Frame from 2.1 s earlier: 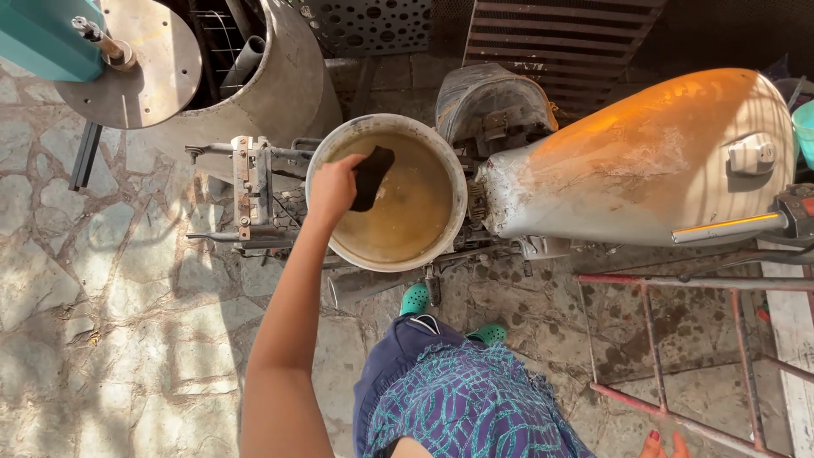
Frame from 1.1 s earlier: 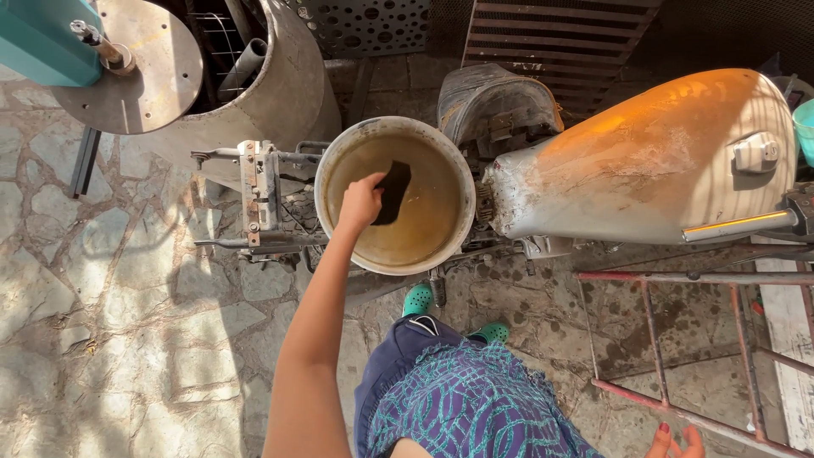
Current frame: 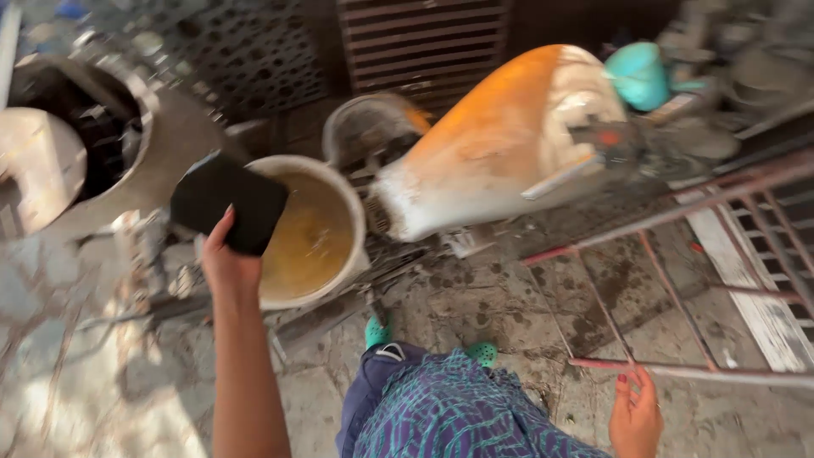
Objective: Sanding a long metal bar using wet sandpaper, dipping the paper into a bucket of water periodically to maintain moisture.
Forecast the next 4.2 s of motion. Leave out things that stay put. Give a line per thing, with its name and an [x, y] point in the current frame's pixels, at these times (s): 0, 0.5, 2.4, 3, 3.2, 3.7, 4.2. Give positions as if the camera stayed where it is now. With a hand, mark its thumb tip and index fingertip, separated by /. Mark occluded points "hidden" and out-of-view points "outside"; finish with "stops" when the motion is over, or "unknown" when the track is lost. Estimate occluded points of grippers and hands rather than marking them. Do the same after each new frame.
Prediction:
black sandpaper sheet: [230, 201] hidden outside outside outside outside outside
right hand: [625, 377]/[639, 367] [809, 432]/outside outside outside outside outside outside

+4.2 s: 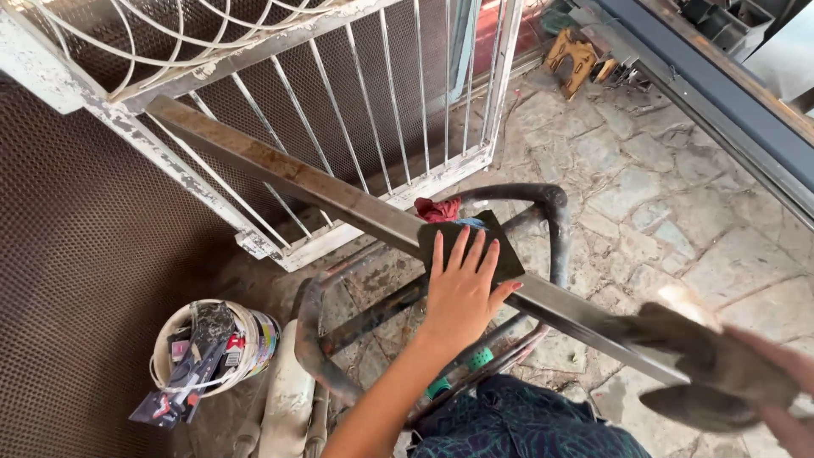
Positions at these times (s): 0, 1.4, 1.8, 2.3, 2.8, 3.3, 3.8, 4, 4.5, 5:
black sandpaper sheet: [471, 252] [422, 259] [340, 227] [394, 252] [339, 218] [349, 235] [292, 189] [394, 246] [308, 205] [328, 216]
brown rag: [707, 369] [283, 306] [266, 309] [271, 311] [291, 301] [286, 307] [289, 305] [290, 304] [299, 300] [290, 293]
left hand: [520, 284]/[497, 241] [293, 307]/[260, 294] [283, 309]/[258, 297] [283, 307]/[264, 297] [308, 310]/[286, 310] [304, 306]/[291, 317] [308, 307]/[290, 314] [310, 307]/[286, 309] [312, 308]/[279, 299] [313, 302]/[298, 310]
right hand: [698, 396]/[703, 329] [413, 280]/[382, 238] [366, 256]/[338, 215] [410, 278]/[384, 232] [351, 241]/[332, 199] [365, 252]/[339, 211] [302, 218]/[286, 170] [403, 265]/[375, 222] [312, 228]/[291, 181] [344, 247]/[320, 199]

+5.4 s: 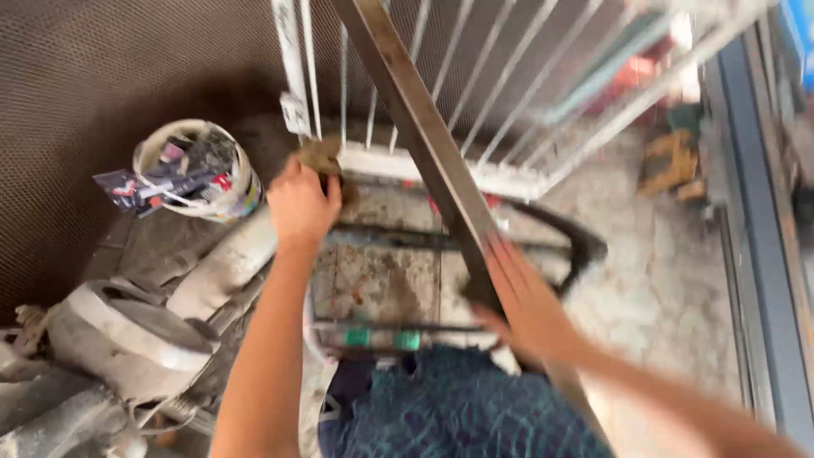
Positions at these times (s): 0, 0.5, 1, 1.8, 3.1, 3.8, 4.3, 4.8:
black sandpaper sheet: [488, 286] [469, 255] [448, 207] [463, 209] [439, 183] [405, 146] [396, 97] [412, 148]
left hand: [331, 177]/[311, 178] [334, 177]/[318, 156] [332, 178]/[315, 147] [334, 180]/[316, 151] [334, 182]/[318, 170] [335, 179]/[321, 176] [335, 176]/[316, 161] [330, 179]/[314, 172]
right hand: [463, 307]/[478, 245] [454, 284]/[473, 222] [440, 248]/[458, 185] [452, 243]/[470, 178] [432, 225]/[436, 153] [394, 170]/[391, 100] [378, 120]/[381, 58] [396, 174]/[390, 107]

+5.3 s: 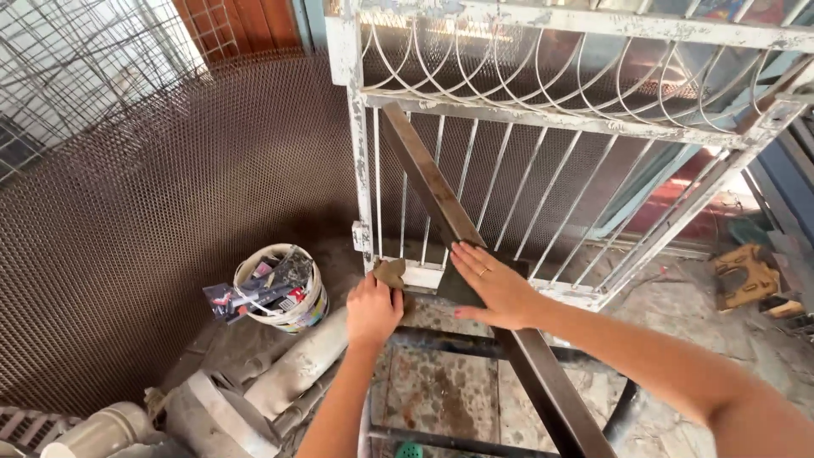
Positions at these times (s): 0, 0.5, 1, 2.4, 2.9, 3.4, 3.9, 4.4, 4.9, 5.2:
black sandpaper sheet: [471, 279] [487, 302] [514, 344] [518, 360] [488, 292] [458, 251] [443, 227] [426, 203] stops
right hand: [453, 307]/[451, 250] [471, 337]/[466, 275] [505, 382]/[496, 311] [512, 410]/[507, 327] [476, 331]/[469, 266] [444, 273]/[440, 223] [422, 246]/[426, 198] [404, 214]/[414, 174] [406, 214]/[417, 174] [406, 221]/[421, 179]

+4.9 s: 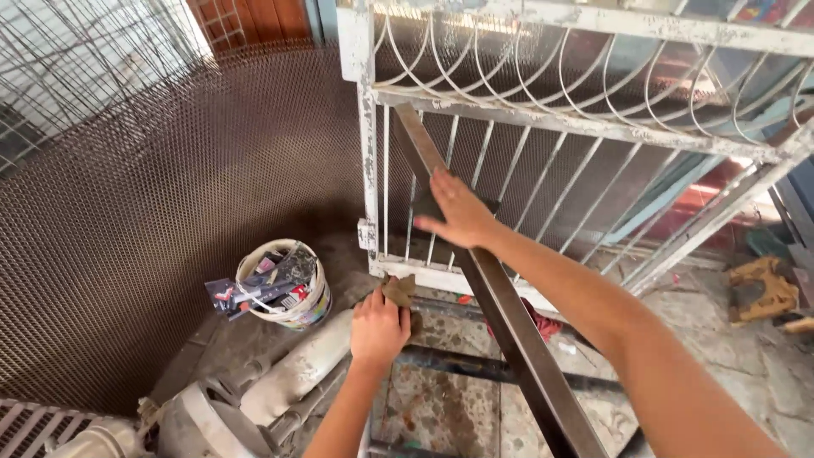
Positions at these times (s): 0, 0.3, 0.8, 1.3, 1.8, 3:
black sandpaper sheet: [440, 206] [443, 209] [445, 218] [459, 247] [474, 274] [541, 385]
left hand: [405, 306]/[390, 288] [405, 306]/[391, 293] [404, 305]/[391, 296] [406, 305]/[393, 295] [405, 305]/[393, 295] [405, 307]/[393, 313]
right hand: [417, 223]/[431, 179] [418, 231]/[435, 185] [424, 239]/[440, 194] [434, 273]/[446, 220] [449, 305]/[459, 244] [516, 426]/[531, 345]

